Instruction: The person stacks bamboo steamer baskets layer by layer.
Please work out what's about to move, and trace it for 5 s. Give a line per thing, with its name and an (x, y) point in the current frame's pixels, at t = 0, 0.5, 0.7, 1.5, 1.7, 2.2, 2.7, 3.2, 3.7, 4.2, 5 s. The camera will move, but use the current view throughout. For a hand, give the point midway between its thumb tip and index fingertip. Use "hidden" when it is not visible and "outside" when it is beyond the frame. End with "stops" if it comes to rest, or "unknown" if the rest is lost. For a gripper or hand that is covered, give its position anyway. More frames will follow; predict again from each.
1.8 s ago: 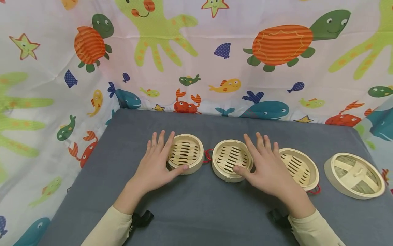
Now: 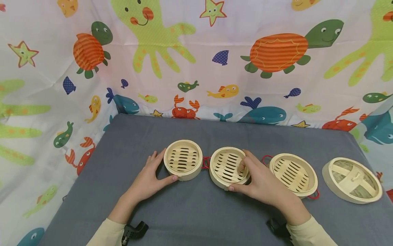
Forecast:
bamboo steamer basket with red handles: (230, 167) (229, 168) (228, 168) (232, 166) (232, 164) (232, 161) (228, 153) (220, 150) (210, 149) (202, 149) (191, 151)
right hand: (236, 178) (239, 183) (239, 183) (242, 180) (242, 179) (243, 176) (239, 168) (230, 164) (221, 163) (213, 162) (202, 163)

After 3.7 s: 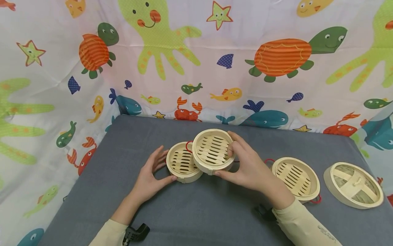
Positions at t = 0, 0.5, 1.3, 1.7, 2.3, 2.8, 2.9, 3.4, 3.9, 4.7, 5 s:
bamboo steamer basket with red handles: (214, 151) (205, 151) (194, 153) (191, 153) (186, 154) stops
right hand: (225, 165) (217, 164) (205, 165) (201, 164) (196, 165) (195, 166) (195, 166) (195, 166) (195, 165) (207, 154) (216, 155)

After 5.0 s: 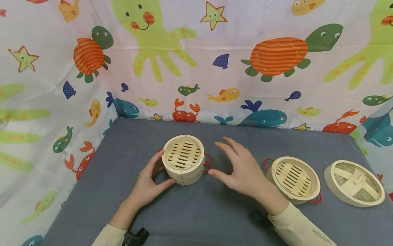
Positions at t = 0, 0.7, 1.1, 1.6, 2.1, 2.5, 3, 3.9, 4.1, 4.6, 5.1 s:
right hand: (214, 157) (232, 155) (241, 156) (250, 158) (263, 159) (272, 159) (284, 165) (299, 177) (300, 184) (303, 193) (304, 195)

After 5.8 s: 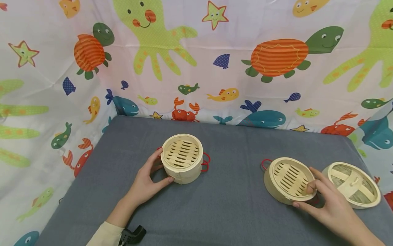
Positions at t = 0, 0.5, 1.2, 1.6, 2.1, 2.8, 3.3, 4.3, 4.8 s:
bamboo steamer basket with red handles: (290, 180) (290, 179) (279, 171) (273, 164) (262, 158) (243, 150) (232, 148) (205, 147) (192, 145)
right hand: (301, 199) (301, 196) (291, 188) (284, 180) (273, 175) (256, 168) (246, 165) (219, 163) (205, 162)

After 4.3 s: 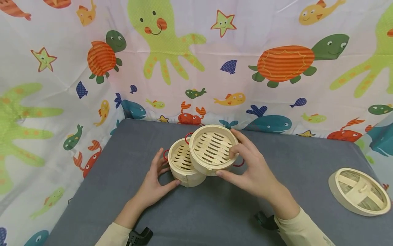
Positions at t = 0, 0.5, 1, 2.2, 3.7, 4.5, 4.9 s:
bamboo steamer basket with red handles: (213, 150) (200, 148) (193, 148) (188, 149) stops
right hand: (226, 166) (213, 165) (206, 164) (200, 164) stops

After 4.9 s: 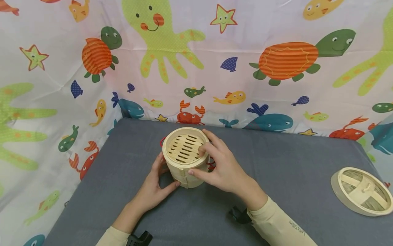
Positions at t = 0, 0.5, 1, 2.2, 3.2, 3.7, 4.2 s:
right hand: (197, 164) (197, 163) (197, 164) (203, 156) (221, 152) (234, 151) (248, 148)

